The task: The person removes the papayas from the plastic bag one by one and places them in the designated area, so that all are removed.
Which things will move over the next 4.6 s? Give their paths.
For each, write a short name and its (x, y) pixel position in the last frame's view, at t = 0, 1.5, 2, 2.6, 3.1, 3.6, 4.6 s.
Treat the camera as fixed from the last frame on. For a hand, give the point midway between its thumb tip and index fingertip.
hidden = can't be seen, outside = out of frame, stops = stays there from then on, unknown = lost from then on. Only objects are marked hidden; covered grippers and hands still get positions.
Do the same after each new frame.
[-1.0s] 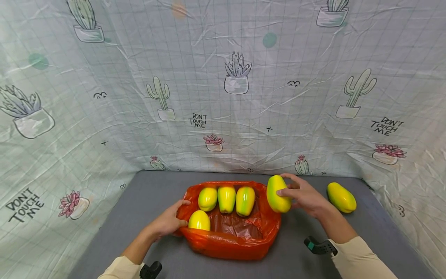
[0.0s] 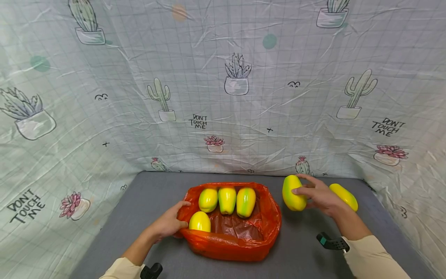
yellow-green papaya: (293, 193) (309, 191) (312, 193) (314, 195) stops
right hand: (294, 184) (310, 182) (312, 184) (313, 186) (313, 189) stops

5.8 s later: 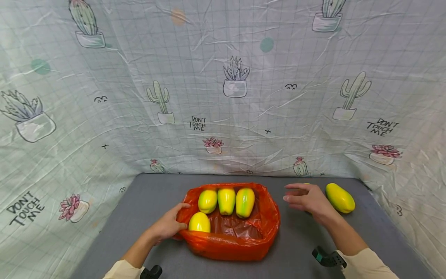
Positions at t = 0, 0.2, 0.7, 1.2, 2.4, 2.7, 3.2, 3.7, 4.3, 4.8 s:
right hand: (283, 193) (278, 195) (264, 202) (249, 209) (222, 219) (216, 221) (205, 225) (199, 226) (195, 225) (201, 221)

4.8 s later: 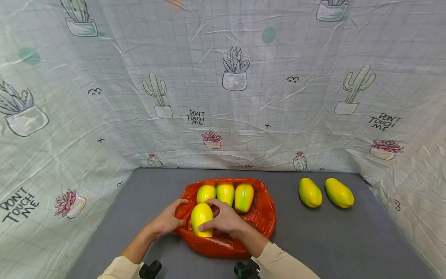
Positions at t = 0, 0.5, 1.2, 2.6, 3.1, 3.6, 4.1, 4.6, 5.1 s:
yellow-green papaya: (202, 220) (210, 214) (226, 204) (260, 191) (268, 187) (274, 185) (280, 184) (283, 184) (283, 185)
right hand: (199, 217) (209, 207) (225, 198) (261, 182) (269, 179) (275, 177) (280, 176) stops

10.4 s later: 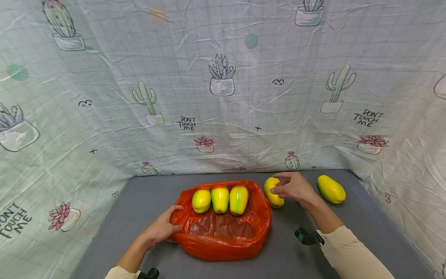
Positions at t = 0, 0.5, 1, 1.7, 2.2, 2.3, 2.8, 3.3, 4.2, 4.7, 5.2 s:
yellow-green papaya: (238, 200) (238, 200) (238, 200) (238, 200) (238, 199) (239, 199) (239, 199) (239, 199) (246, 198) (255, 198) (268, 199)
right hand: (271, 185) (263, 188) (253, 190) (239, 195) (238, 193) (237, 193) (236, 194) (237, 195) (245, 192) (254, 192) (267, 191)

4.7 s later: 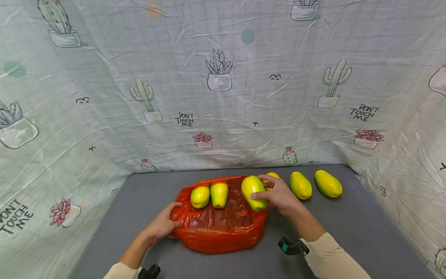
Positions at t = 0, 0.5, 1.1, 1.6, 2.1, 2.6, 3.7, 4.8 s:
yellow-green papaya: (254, 193) (266, 194) (282, 196) (296, 198) (305, 200) (314, 200) (334, 204) (349, 208)
right hand: (253, 187) (265, 186) (281, 188) (296, 190) (306, 191) (316, 192) (336, 195) (349, 201)

